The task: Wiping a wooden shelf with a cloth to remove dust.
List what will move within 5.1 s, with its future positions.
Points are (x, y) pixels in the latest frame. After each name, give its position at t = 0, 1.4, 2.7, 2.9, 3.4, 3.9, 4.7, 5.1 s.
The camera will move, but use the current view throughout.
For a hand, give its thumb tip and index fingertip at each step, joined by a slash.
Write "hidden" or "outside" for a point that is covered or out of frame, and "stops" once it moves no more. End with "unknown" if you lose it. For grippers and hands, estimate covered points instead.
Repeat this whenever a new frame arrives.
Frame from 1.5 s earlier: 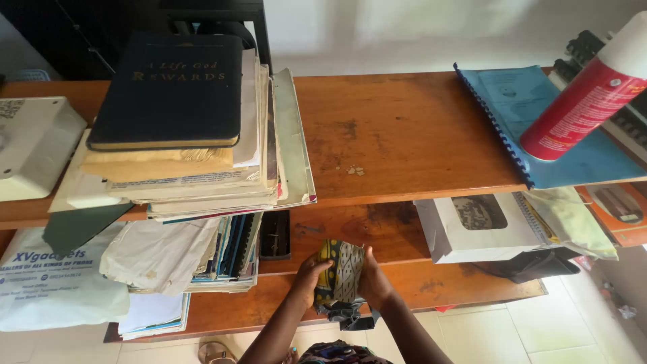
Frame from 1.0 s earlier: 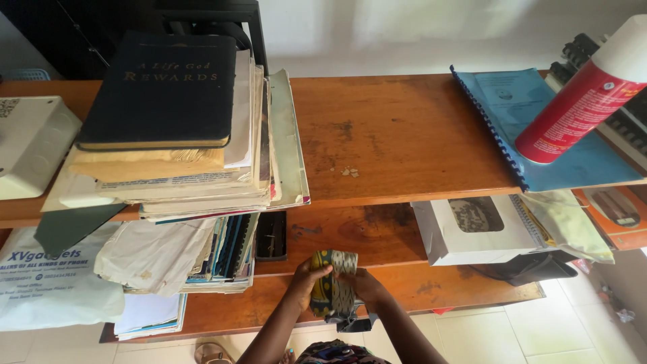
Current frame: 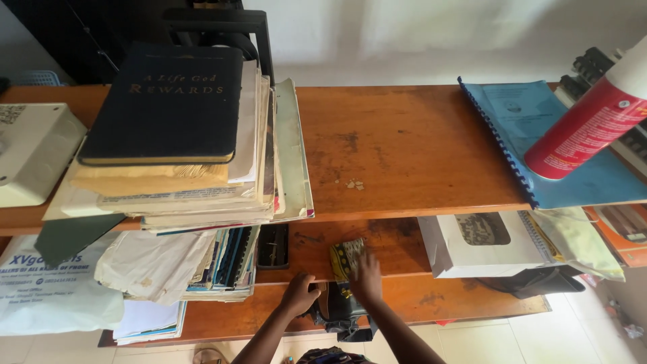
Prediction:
yellow patterned cloth: (347, 260) (335, 256) hidden hidden (402, 246) (351, 256) (381, 241) (377, 246)
right hand: (353, 270)/(356, 248) (333, 287)/(330, 264) (377, 212)/(372, 219) (376, 235)/(387, 227) (389, 268)/(393, 250) (346, 279)/(342, 262) (385, 260)/(374, 244) (375, 265)/(368, 251)

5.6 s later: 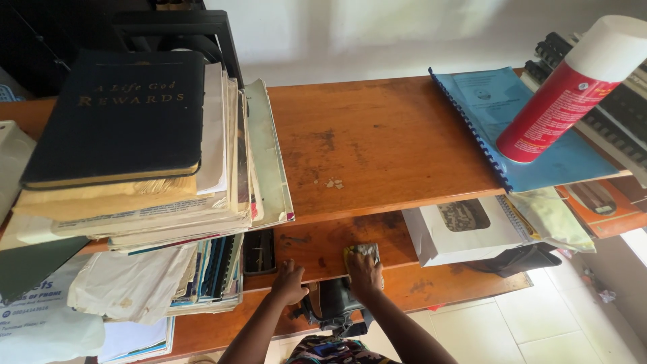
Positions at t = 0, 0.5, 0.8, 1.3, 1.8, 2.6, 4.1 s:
yellow patterned cloth: (362, 256) (366, 244) (357, 253) (338, 243) (339, 248) (390, 268) (333, 271)
left hand: (307, 290)/(302, 266) (306, 291)/(301, 265) (307, 295)/(301, 268) (306, 297)/(302, 271) (306, 297)/(301, 270) (303, 300)/(302, 272) (281, 279)/(277, 284)
right hand: (353, 281)/(348, 253) (352, 257)/(352, 236) (351, 272)/(338, 245) (324, 263)/(322, 240) (329, 262)/(325, 242) (386, 280)/(386, 249) (319, 290)/(327, 260)

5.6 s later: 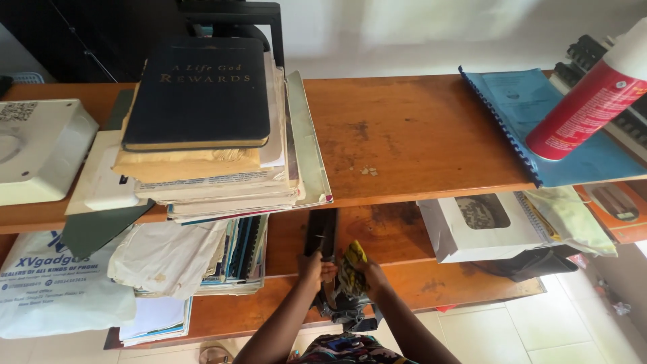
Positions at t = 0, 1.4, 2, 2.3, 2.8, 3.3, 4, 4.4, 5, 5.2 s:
yellow patterned cloth: (353, 268) (355, 239) (345, 232) (347, 249) (369, 218) (378, 248) (361, 253) (349, 261) (368, 237) (371, 245)
small black rectangular tray: (320, 235) (339, 236) (331, 237) (326, 234) (346, 248) (339, 255) (339, 221) (325, 223) (333, 226) (337, 230)
left hand: (319, 252)/(325, 256) (342, 247)/(334, 223) (337, 250)/(333, 232) (329, 243)/(322, 225) (347, 265)/(341, 234) (330, 255)/(326, 238) (337, 230)/(331, 225) (330, 228)/(322, 223) (336, 229)/(331, 226) (333, 230)/(330, 224)
right hand: (354, 264)/(349, 257) (355, 247)/(351, 230) (347, 241)/(344, 222) (344, 259)/(341, 240) (375, 216)/(373, 201) (366, 230)/(360, 218) (371, 232)/(377, 222) (364, 242)/(369, 230) (382, 220)/(380, 205) (373, 214)/(364, 208)

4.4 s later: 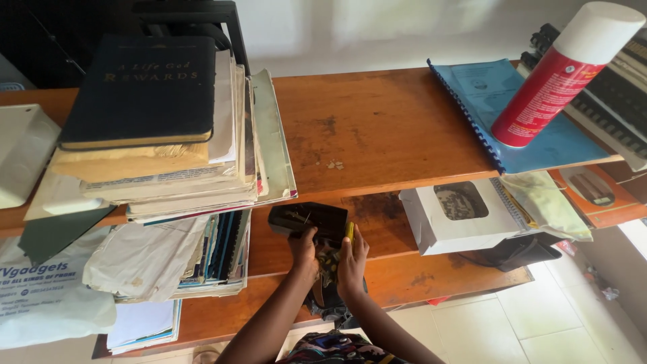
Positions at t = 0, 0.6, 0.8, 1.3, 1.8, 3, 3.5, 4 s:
yellow patterned cloth: (334, 259) (351, 234) (355, 242) (349, 223) (340, 251) hidden (336, 283) (354, 287)
small black rectangular tray: (308, 221) (315, 224) (319, 228) (330, 238) (315, 233) (331, 239) (320, 232) (323, 227)
left hand: (314, 226)/(307, 222) (320, 228)/(316, 224) (317, 228)/(315, 222) (322, 236)/(320, 226) (304, 221)/(299, 209) (315, 234)/(321, 227) (301, 229)/(295, 212) (305, 224)/(297, 209)
right hand: (347, 239)/(353, 227) (364, 216)/(363, 202) (356, 210)/(347, 206) (347, 203)/(346, 197) (342, 238)/(340, 219) (359, 218)/(337, 221) (351, 241)/(325, 247) (354, 249)/(345, 264)

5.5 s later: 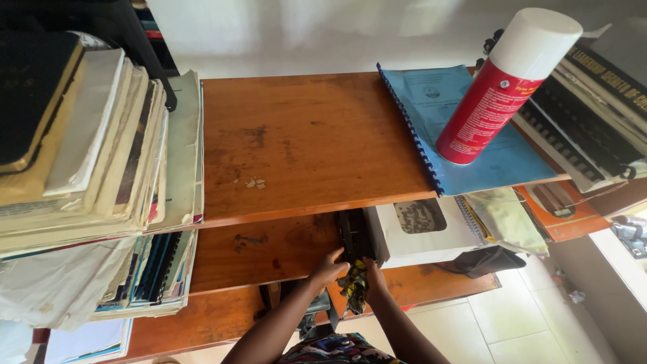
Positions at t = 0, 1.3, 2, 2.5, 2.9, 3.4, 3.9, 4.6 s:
yellow patterned cloth: (355, 284) (261, 296) (235, 274) (242, 281) (252, 286) (263, 294) (240, 292) (280, 257)
small black rectangular tray: (357, 236) (345, 245) stops
left hand: (350, 264)/(342, 247) (245, 284)/(247, 278) (224, 281)/(222, 264) (235, 282)/(236, 267) (241, 283)/(249, 269) (250, 288)/(259, 279) (239, 275)/(249, 281) (219, 273)/(227, 273)
right hand: (364, 257)/(355, 261) (276, 300)/(278, 298) (262, 304)/(263, 303) (252, 286)/(247, 269) (279, 279)/(271, 266) (289, 282)/(287, 280) (253, 295)/(250, 284) (284, 274)/(271, 250)

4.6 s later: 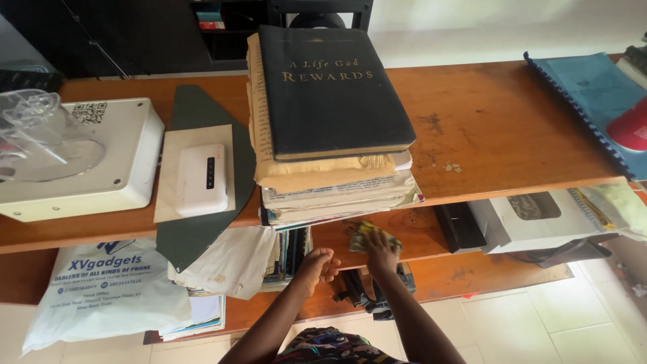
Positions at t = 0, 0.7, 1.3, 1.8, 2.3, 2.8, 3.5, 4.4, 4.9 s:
yellow patterned cloth: (372, 240) (384, 251) (343, 240) (392, 250) (373, 269) (350, 286) (333, 286) (379, 281) (476, 244)
left hand: (330, 252)/(333, 252) (335, 275)/(330, 269) (337, 286)/(327, 268) (337, 283)/(331, 257) (338, 277)/(335, 259) (346, 275)/(340, 258) (326, 273)/(323, 267) (367, 262)/(365, 253) (383, 239)/(388, 239)
right hand: (377, 255)/(363, 232) (390, 263)/(373, 248) (351, 248)/(334, 238) (394, 259)/(382, 246) (369, 280)/(360, 267) (360, 289)/(352, 273) (338, 290)/(335, 281) (385, 285)/(385, 264) (484, 252)/(488, 239)

